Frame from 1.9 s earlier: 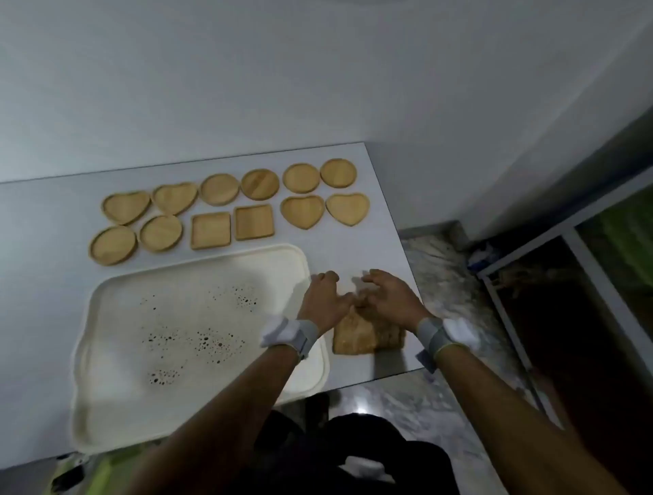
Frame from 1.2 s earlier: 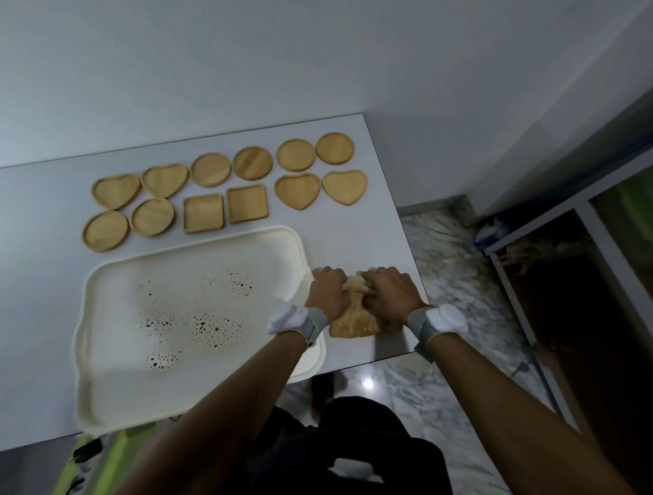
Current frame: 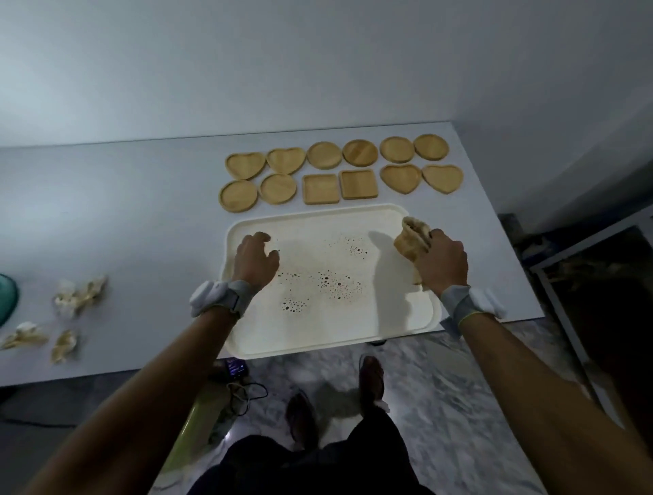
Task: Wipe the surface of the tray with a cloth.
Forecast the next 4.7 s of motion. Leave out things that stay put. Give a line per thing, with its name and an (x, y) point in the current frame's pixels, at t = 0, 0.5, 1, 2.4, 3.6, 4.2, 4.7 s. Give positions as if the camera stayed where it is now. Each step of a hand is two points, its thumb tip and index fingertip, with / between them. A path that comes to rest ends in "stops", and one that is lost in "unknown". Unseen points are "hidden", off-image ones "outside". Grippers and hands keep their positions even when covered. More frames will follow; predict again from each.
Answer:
stained brown cloth: (412, 241) (375, 264) (250, 292) (329, 231) (241, 273) (310, 312) (377, 286)
left hand: (274, 252)/(267, 239) (219, 282)/(219, 265) (214, 281)/(216, 260) (220, 283)/(218, 260) stops
right hand: (423, 249)/(428, 247) (360, 279)/(369, 270) (245, 316)/(246, 300) (334, 246)/(330, 236) (247, 300)/(236, 290) (327, 335)/(308, 321) (372, 307)/(368, 287)

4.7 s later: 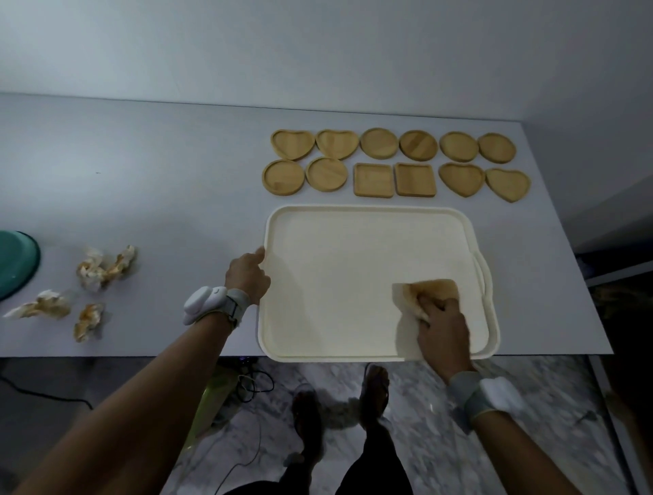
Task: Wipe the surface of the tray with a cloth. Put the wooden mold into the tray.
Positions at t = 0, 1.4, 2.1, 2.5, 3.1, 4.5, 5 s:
stained brown cloth: (431, 297) (431, 224) (516, 210) (559, 226) (537, 258) (554, 262) (554, 262)
left hand: (259, 272)/(259, 248) (260, 275)/(259, 247) (490, 237)/(489, 188) (536, 231)/(532, 228) (518, 266)/(510, 270) (484, 192)/(462, 168) (487, 190)/(463, 164)
right hand: (424, 321)/(419, 297) (442, 240)/(434, 227) (540, 216)/(530, 204) (581, 235)/(567, 228) (552, 278)/(538, 267) (502, 193)/(511, 168) (501, 192)/(515, 168)

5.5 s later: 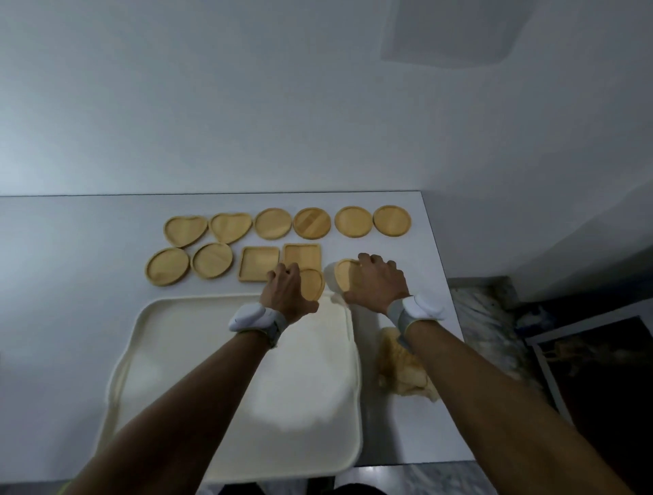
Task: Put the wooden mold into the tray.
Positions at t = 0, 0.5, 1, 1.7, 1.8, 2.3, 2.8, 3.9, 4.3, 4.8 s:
heart-shaped wooden mold: (304, 284) (265, 316) (262, 324) (259, 329) stops
heart-shaped wooden mold: (353, 276) (313, 311) (308, 322) (315, 321) stops
square wooden mold: (259, 264) (259, 264) (259, 264) (259, 264) (259, 264) (260, 264) (256, 263) (159, 325) (164, 330) (173, 331)
square wooden mold: (302, 256) (302, 256) (302, 256) (302, 256) (302, 256) (299, 261) (297, 260) (194, 320) (196, 326) (208, 327)
left hand: (318, 306)/(294, 271) (277, 340)/(255, 304) (272, 346)/(253, 311) (264, 307)/(245, 284) (260, 296)/(245, 274) (255, 285)/(262, 247) (251, 282)/(260, 243) (150, 351)/(159, 301) (154, 350)/(164, 299) (160, 352)/(174, 302)
right hand: (343, 297)/(361, 264) (299, 334)/(323, 302) (293, 345)/(315, 311) (293, 304)/(310, 284) (294, 294)/(307, 274) (299, 275)/(299, 245) (293, 278)/(300, 250) (196, 343)/(199, 309) (201, 345)/(201, 316) (210, 346)/(213, 320)

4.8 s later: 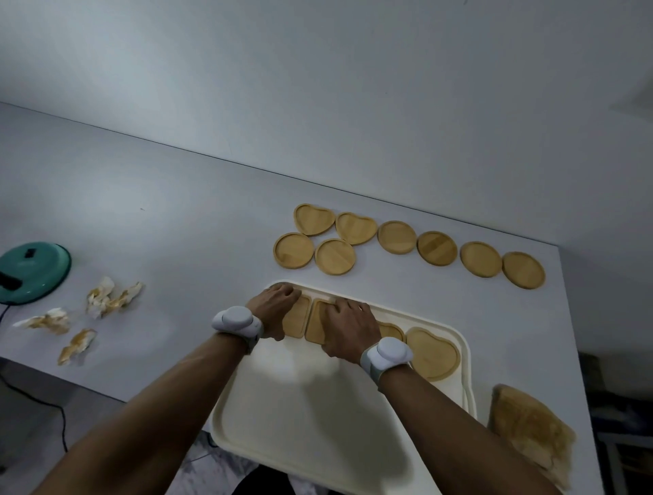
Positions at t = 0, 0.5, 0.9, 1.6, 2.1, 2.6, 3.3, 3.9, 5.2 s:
round wooden mold: (294, 250) (294, 250) (296, 250) (297, 251) (312, 263) (353, 328) (376, 394) (378, 398) (375, 402)
round wooden mold: (335, 257) (335, 257) (333, 257) (334, 258) (360, 277) (406, 346) (430, 411) stops
left hand: (281, 332)/(298, 288) (294, 299)/(297, 262) (300, 267)/(294, 238) (299, 268)/(295, 235) (317, 286)/(309, 246) (365, 361)/(352, 309) (387, 437)/(377, 378) (395, 439)/(379, 376) (321, 256)/(306, 233)
right hand: (328, 342)/(332, 317) (318, 301)/(332, 284) (319, 270)/(338, 254) (314, 267)/(341, 247) (341, 291)/(368, 263) (385, 369)/(413, 344) (412, 444)/(443, 405) (416, 443)/(439, 410) (351, 266)/(372, 244)

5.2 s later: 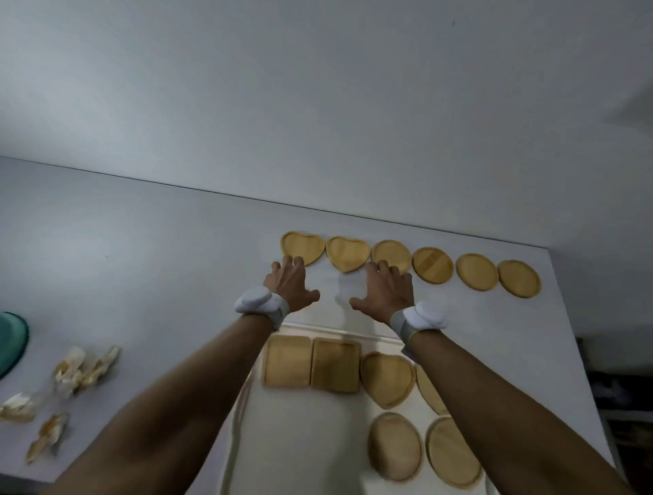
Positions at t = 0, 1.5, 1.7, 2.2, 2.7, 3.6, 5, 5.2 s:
heart-shaped wooden mold: (303, 247) (300, 280) (302, 310) (286, 399) (283, 414) (279, 427) hidden hidden
heart-shaped wooden mold: (348, 253) (348, 286) (352, 318) (339, 403) (333, 416) stops
left hand: (317, 293)/(298, 268) (304, 305)/(292, 263) (309, 341)/(293, 294) (293, 441)/(277, 380) (289, 453)/(274, 396) (304, 442)/(285, 393) (405, 278)/(391, 241) (404, 277)/(393, 243)
right hand: (350, 300)/(369, 273) (340, 309)/(351, 272) (343, 347)/(354, 310) (329, 446)/(342, 396) (320, 456)/(335, 408) (341, 448)/(356, 402) (420, 276)/(436, 252) (421, 273)/(436, 254)

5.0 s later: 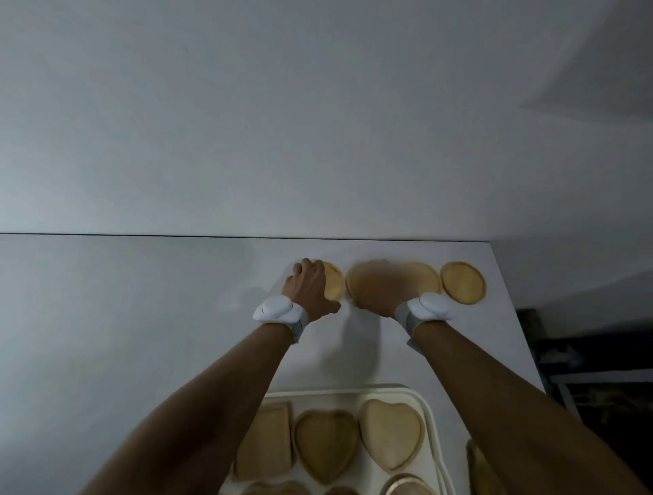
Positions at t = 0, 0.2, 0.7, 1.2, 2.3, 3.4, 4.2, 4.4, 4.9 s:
round wooden mold: (323, 282) (324, 281) (324, 305) (342, 411) outside outside outside outside hidden
striped round wooden mold: (367, 282) (366, 282) (374, 306) (403, 400) outside outside outside stops
left hand: (338, 308)/(318, 264) (338, 306)/(321, 265) (341, 334)/(322, 283) (369, 459)/(339, 384) outside outside outside/(368, 480) (410, 465)/(386, 426) (429, 348)/(405, 315)
right hand: (356, 301)/(372, 268) (356, 297)/(372, 271) (365, 330)/(381, 295) (395, 457)/(414, 401) outside outside outside/(459, 494) (453, 473)/(471, 436) (463, 347)/(478, 322)

